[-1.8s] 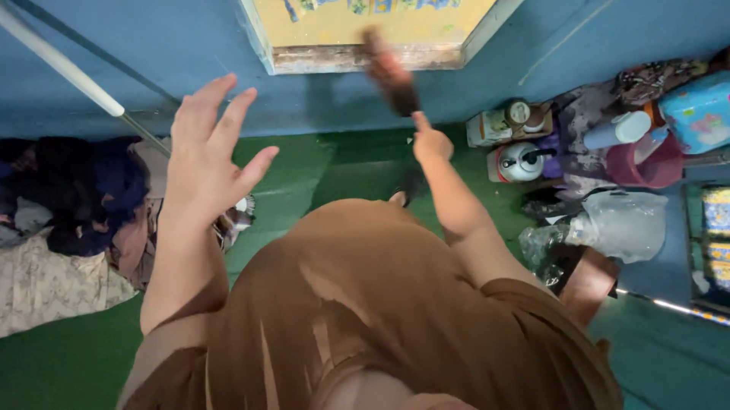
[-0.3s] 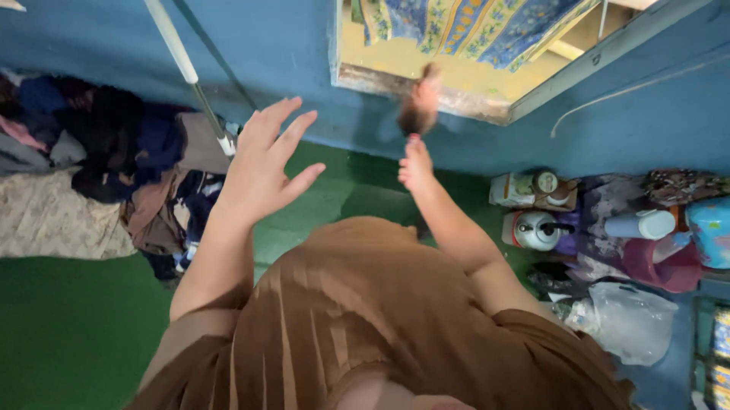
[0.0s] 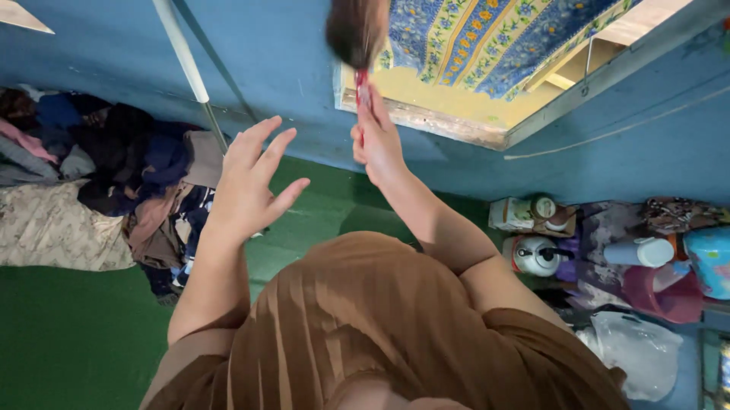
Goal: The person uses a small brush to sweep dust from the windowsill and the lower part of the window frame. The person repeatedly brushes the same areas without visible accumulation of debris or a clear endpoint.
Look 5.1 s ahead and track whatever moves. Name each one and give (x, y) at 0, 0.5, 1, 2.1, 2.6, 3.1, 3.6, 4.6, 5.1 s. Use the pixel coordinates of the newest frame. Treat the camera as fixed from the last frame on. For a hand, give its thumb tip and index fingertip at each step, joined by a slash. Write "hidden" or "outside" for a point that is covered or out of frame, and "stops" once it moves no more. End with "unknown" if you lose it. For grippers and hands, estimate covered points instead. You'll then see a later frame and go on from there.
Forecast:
brown feather duster with red handle: (358, 40) (349, 70) (293, 86) (364, 75) (463, 142) (469, 142) (418, 143) (450, 151) (483, 153)
left hand: (308, 177)/(294, 131) (304, 169)/(292, 124) (299, 165)/(284, 118) (313, 173)/(308, 127) (298, 178)/(286, 134) (317, 179)/(306, 135) (332, 187)/(331, 142) (330, 184)/(326, 141) (341, 195)/(334, 151)
right hand: (362, 103)/(371, 87) (361, 129)/(364, 115) (338, 158)/(343, 130) (374, 139)/(381, 124) (433, 177)/(444, 164) (470, 194)/(474, 177) (438, 191)/(439, 174) (437, 192)/(442, 179) (469, 192)/(476, 179)

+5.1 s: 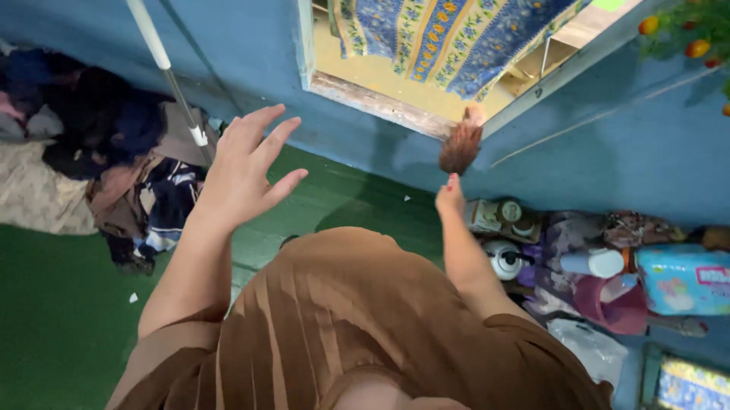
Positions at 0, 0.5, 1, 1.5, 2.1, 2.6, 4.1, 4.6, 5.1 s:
brown feather duster with red handle: (461, 148) (463, 151) (401, 126) (359, 119) (441, 153) (451, 149) (434, 137) (392, 109) (407, 52)
left hand: (304, 171)/(299, 123) (304, 188)/(295, 137) (294, 173)/(290, 122) (278, 166)/(276, 107) (298, 184)/(309, 120) (310, 184)/(321, 120) (260, 173)/(250, 112) (260, 169)/(253, 109) (263, 172)/(258, 114)
right hand: (442, 186)/(451, 174) (441, 182)/(451, 168) (413, 172)/(414, 158) (373, 170)/(374, 153) (416, 190)/(426, 177) (437, 191)/(443, 178) (400, 167)/(414, 165) (380, 147)/(384, 150) (420, 119)/(431, 99)

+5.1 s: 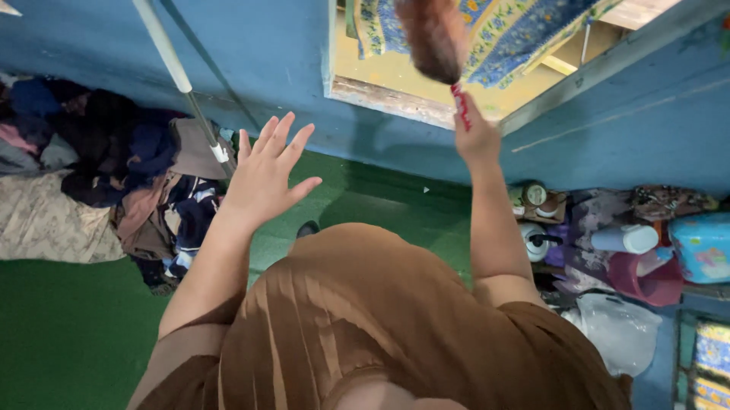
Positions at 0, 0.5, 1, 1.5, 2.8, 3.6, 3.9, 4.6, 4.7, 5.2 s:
brown feather duster with red handle: (438, 51) (475, 90) (385, 93) (461, 108) (506, 139) (492, 154) (405, 138) (346, 138) (342, 109) outside
left hand: (318, 183)/(311, 129) (321, 186)/(315, 131) (325, 190)/(321, 134) (328, 184)/(323, 130) (347, 181)/(349, 129) (380, 175)/(390, 126) (390, 176)/(404, 127) (362, 182)/(371, 131) (354, 180)/(363, 128) (312, 166)/(308, 114)
right hand: (456, 116)/(466, 94) (476, 142)/(490, 135) (413, 138)/(420, 127) (452, 138)/(451, 140) (481, 178)/(488, 175) (469, 202)/(483, 197) (434, 188)/(439, 178) (373, 163)/(371, 165) (361, 140)/(359, 153) (389, 73)/(389, 56)

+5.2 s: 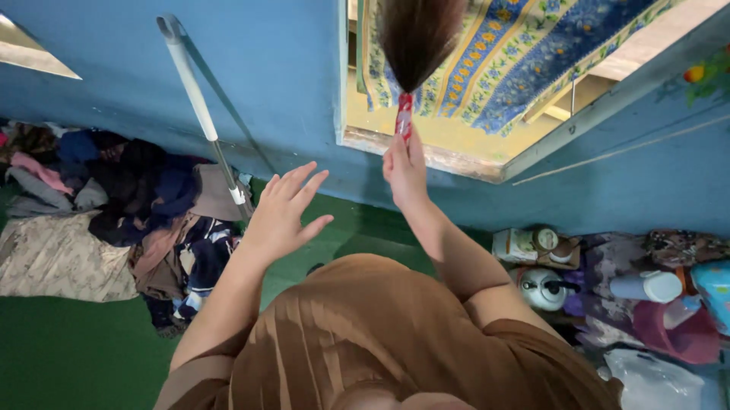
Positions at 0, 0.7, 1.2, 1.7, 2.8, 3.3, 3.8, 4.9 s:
brown feather duster with red handle: (415, 48) outside outside outside (498, 32) (455, 98) (498, 141) (497, 194)
left hand: (329, 219)/(327, 173) (321, 208)/(321, 160) (318, 203)/(315, 158) (319, 208)/(318, 166) (363, 219)/(369, 174) (384, 226)/(394, 182) (381, 225)/(389, 181) (356, 216)/(357, 173)
right hand: (399, 137)/(400, 122) (402, 63)/(403, 43) (407, 0)/outside outside (503, 113)/(515, 114) (468, 174)/(480, 172) (487, 209)/(498, 213) (477, 240)/(491, 226)

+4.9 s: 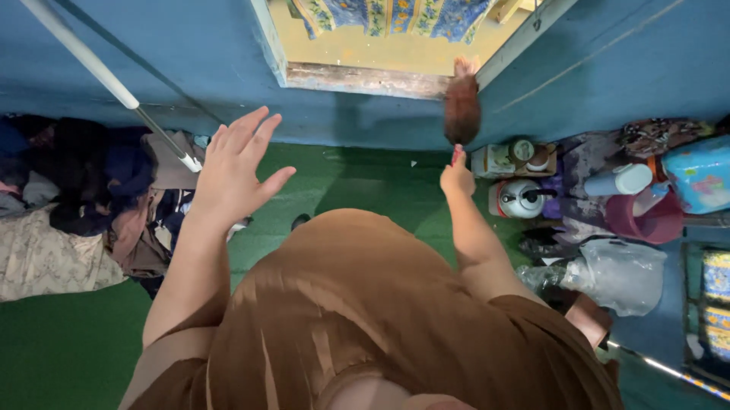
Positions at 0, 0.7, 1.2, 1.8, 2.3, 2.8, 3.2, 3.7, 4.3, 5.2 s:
brown feather duster with red handle: (461, 110) (455, 111) (381, 104) (369, 108) (398, 103) (446, 106) (395, 91) (359, 97) (343, 80) (421, 90)
left hand: (294, 169)/(279, 117) (303, 173)/(286, 122) (291, 171)/(268, 123) (293, 177)/(267, 131) (311, 170)/(292, 122) (319, 170)/(306, 121) (307, 170)/(290, 124) (291, 179)/(269, 132) (286, 176)/(262, 130) (306, 154)/(289, 103)
right hand: (445, 166)/(458, 147) (446, 158)/(454, 141) (415, 151)/(412, 132) (406, 157)/(407, 139) (408, 158)/(410, 137) (438, 156)/(444, 139) (414, 146)/(421, 127) (399, 147)/(397, 126) (379, 125)/(374, 106) (415, 134)/(421, 121)

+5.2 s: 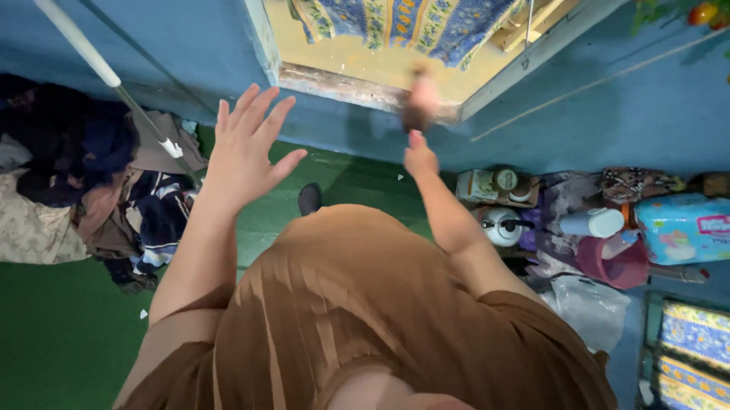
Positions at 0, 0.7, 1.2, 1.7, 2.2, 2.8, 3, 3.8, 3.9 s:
brown feather duster with red handle: (420, 105) (451, 115) (418, 32) outside outside outside outside outside outside
left hand: (305, 154)/(295, 101) (304, 157)/(290, 107) (299, 159)/(283, 109) (303, 161)/(290, 107) (293, 156)/(277, 100) (285, 146)/(269, 91) (286, 143)/(268, 89) stops
right hand: (409, 147)/(416, 135) (437, 163)/(434, 171) (415, 126)/(421, 126) (442, 67)/(455, 61) outside outside outside outside outside

